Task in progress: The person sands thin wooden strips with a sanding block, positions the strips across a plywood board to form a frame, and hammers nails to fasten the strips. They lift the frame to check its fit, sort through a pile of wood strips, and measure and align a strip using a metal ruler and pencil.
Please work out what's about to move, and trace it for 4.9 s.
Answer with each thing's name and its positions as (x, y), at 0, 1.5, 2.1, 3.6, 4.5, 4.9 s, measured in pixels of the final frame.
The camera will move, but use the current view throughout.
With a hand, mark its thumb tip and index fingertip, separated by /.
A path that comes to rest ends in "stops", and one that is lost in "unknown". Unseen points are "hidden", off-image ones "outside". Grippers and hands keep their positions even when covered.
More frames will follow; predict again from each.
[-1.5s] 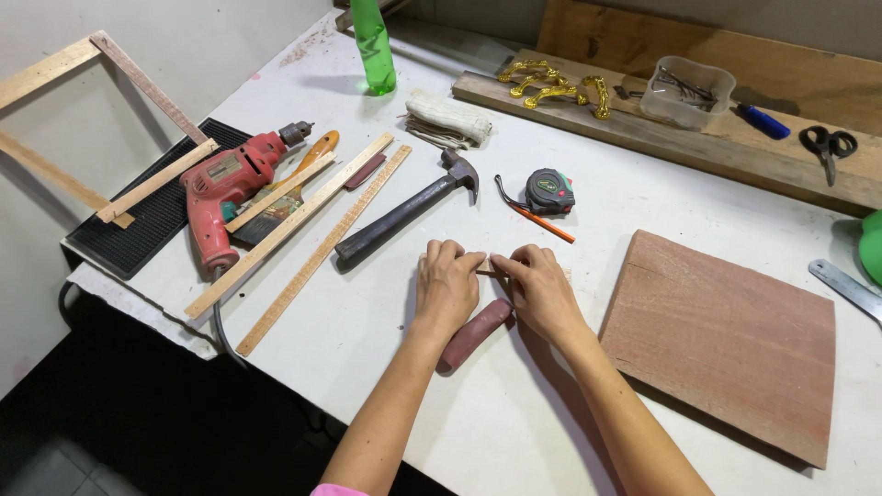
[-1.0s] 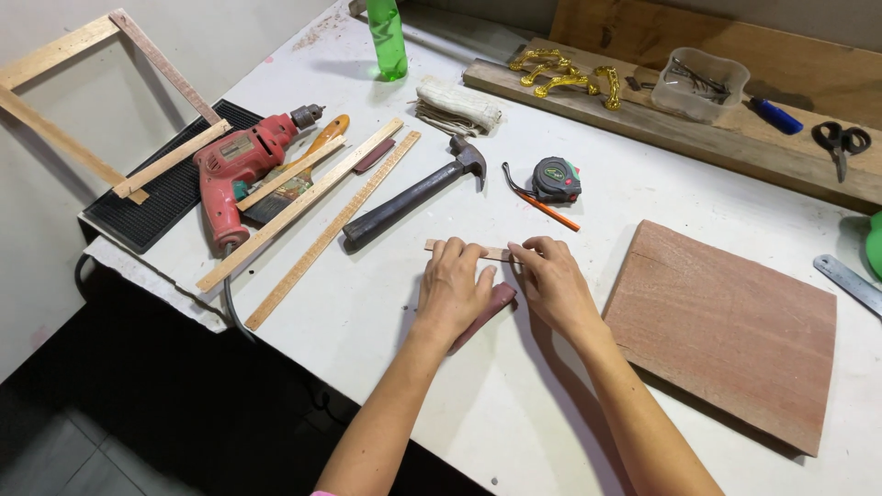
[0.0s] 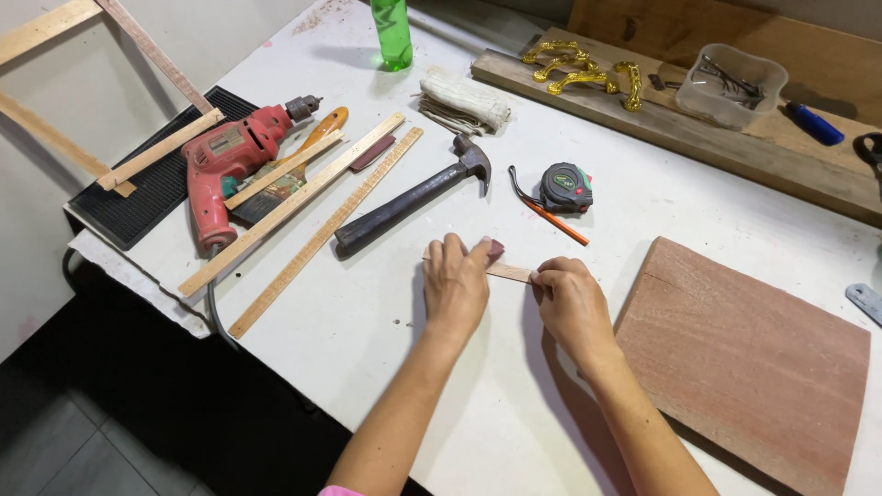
maroon sandpaper block: (471, 273) (490, 271) (437, 267) (506, 289) (447, 275) (508, 291)
left hand: (483, 259)/(485, 244) (508, 274)/(506, 252) (451, 259)/(445, 246) (511, 279)/(511, 274) (462, 265)/(457, 264) (511, 282)/(511, 275)

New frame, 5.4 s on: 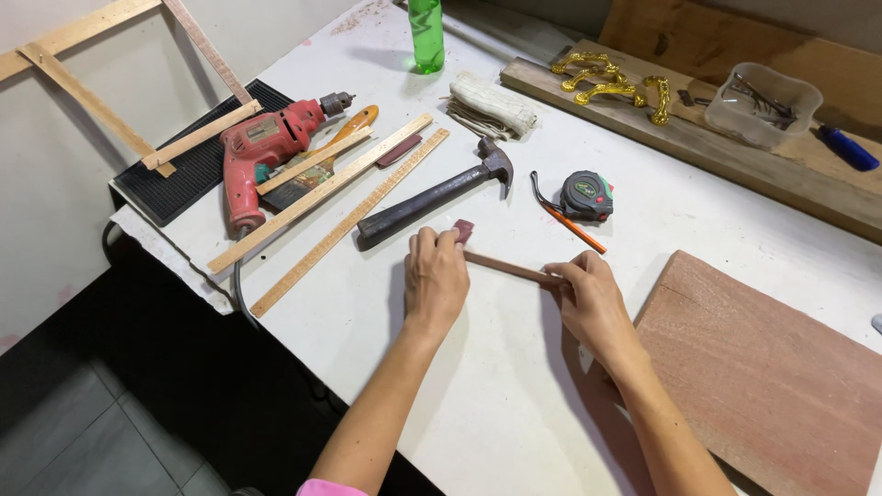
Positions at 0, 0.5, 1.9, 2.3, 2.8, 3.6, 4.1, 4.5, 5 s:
short thin wooden strip: (510, 269) (510, 265) (509, 273) (506, 275) (508, 275) (505, 274) (508, 275) (475, 305) (479, 292)
maroon sandpaper block: (446, 256) (451, 261) (442, 274) (516, 290) (470, 277) (511, 291) (432, 276) (502, 269) (505, 277)
left hand: (461, 248)/(455, 237) (462, 256)/(460, 248) (457, 265)/(452, 262) (522, 280)/(522, 279) (482, 269)/(476, 266) (511, 277)/(511, 276) (443, 262)/(436, 259) (494, 253)/(490, 256) (469, 295)/(458, 276)
right hand: (559, 285)/(549, 266) (553, 283)/(542, 268) (539, 307)/(550, 268) (545, 312)/(548, 269) (531, 312)/(541, 267) (532, 314)/(543, 270) (536, 313)/(543, 268) (519, 287)/(510, 263) (505, 300)/(508, 250)

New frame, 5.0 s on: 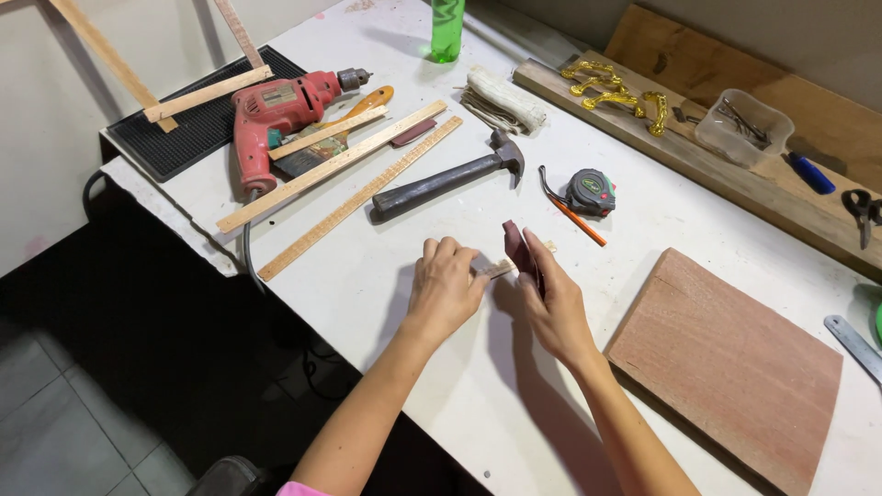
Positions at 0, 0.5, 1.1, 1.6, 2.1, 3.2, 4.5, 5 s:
short thin wooden strip: (493, 271) (476, 248) (458, 260) (476, 237) (482, 232) (481, 229) (488, 228) (488, 232)
maroon sandpaper block: (524, 256) (466, 272) (512, 243) (493, 238) (507, 228) (497, 236) (489, 238) (540, 227)
left hand: (485, 272)/(476, 254) (448, 271)/(442, 268) (448, 269)/(446, 262) (468, 242)/(469, 241) (466, 241)/(464, 247) (466, 236)/(461, 236) (464, 231)/(464, 234) (467, 238)/(466, 237)
right hand: (521, 278)/(530, 232) (464, 285)/(456, 247) (508, 242)/(502, 214) (489, 255)/(482, 220) (510, 237)/(504, 206) (504, 254)/(487, 218) (495, 258)/(483, 218) (537, 231)/(532, 201)

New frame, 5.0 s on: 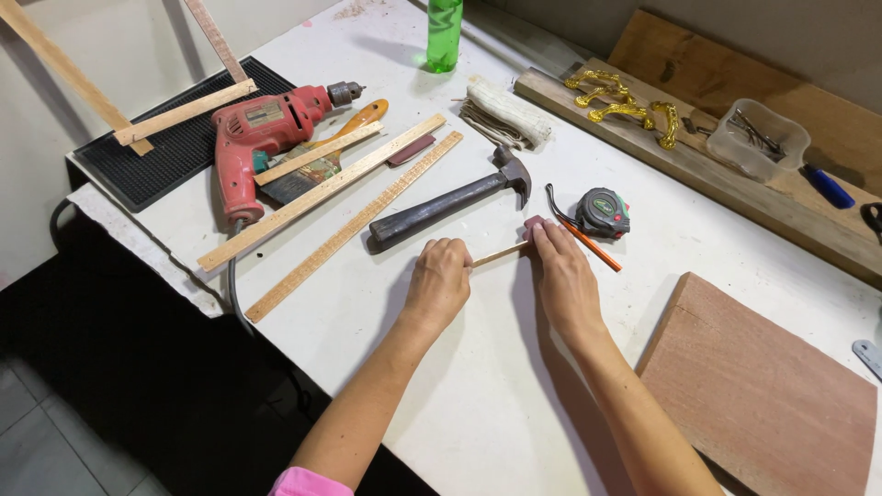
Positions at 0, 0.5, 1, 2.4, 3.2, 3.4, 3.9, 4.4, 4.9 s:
short thin wooden strip: (489, 258) (487, 258) (491, 256) (496, 260) (498, 260) (507, 257) (505, 258) stops
maroon sandpaper block: (546, 254) (534, 259) (492, 273) (562, 267) (548, 262) (492, 276) (559, 262) (542, 269) (521, 258)
left hand: (467, 265)/(465, 265) (466, 267)/(464, 265) (466, 265)/(465, 262) (468, 267)/(472, 266) (467, 267)/(470, 269) (467, 266)/(469, 267) (466, 269)/(469, 270) (467, 269)/(469, 270) (501, 257)/(489, 241)
right hand: (543, 257)/(536, 225) (528, 264)/(521, 229) (491, 289)/(482, 249) (567, 268)/(558, 237) (549, 266)/(542, 231) (498, 293)/(486, 248) (553, 264)/(550, 234) (544, 277)/(530, 245) (532, 266)/(532, 238)

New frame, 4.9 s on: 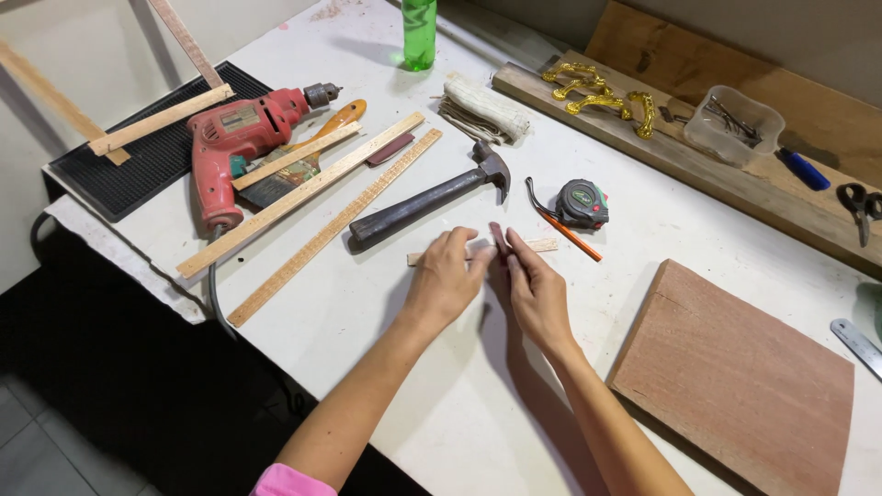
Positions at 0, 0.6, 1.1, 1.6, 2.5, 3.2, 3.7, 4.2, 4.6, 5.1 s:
short thin wooden strip: (482, 252) (513, 274) (537, 310) (535, 311) (542, 310) stops
maroon sandpaper block: (503, 254) (505, 275) (527, 309) (537, 320) (504, 289) (493, 277) (524, 312) (534, 323) (482, 270) (501, 287)
left hand: (483, 253)/(470, 238) (503, 277)/(514, 248) (521, 309)/(536, 298) (543, 321)/(548, 309) (513, 290)/(515, 281) (498, 274)/(501, 268) (535, 309)/(534, 305) (536, 315)/(536, 308) (490, 263)/(493, 256) (509, 283)/(510, 277)
right hand: (514, 261)/(513, 233) (534, 306)/(533, 293) (565, 354)/(559, 334) (569, 360)/(561, 336) (577, 360)/(570, 325) (581, 360)/(570, 326) (579, 356)/(567, 324) stops

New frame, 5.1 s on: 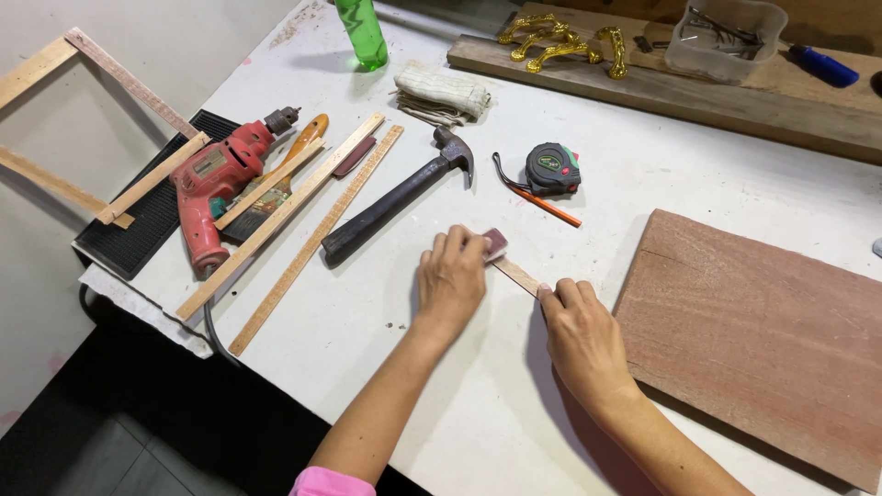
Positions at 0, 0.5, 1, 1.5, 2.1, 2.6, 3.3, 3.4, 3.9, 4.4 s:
short thin wooden strip: (520, 276) (511, 274) (507, 277) (507, 275) (506, 274) (506, 276) (505, 282) (504, 279) (503, 280) (497, 276)
maroon sandpaper block: (473, 262) (500, 281) (485, 274) (443, 253) (428, 261) (464, 271) (484, 294) (490, 319) (496, 340) (496, 340)
left hand: (480, 256)/(482, 250) (508, 279)/(512, 272) (488, 271)/(489, 261) (449, 248)/(450, 238) (431, 255)/(434, 248) (466, 266)/(471, 263) (491, 290)/(491, 280) (505, 309)/(506, 298) (496, 297)/(501, 286) (468, 274)/(477, 278)
right hand: (564, 309)/(548, 284) (561, 303)/(548, 293) (547, 304)/(541, 288) (543, 295)/(530, 273) (555, 309)/(531, 275) (549, 309)/(527, 275) (533, 314)/(531, 278) (529, 324)/(527, 287) (524, 320)/(525, 299) (513, 283)/(518, 283)

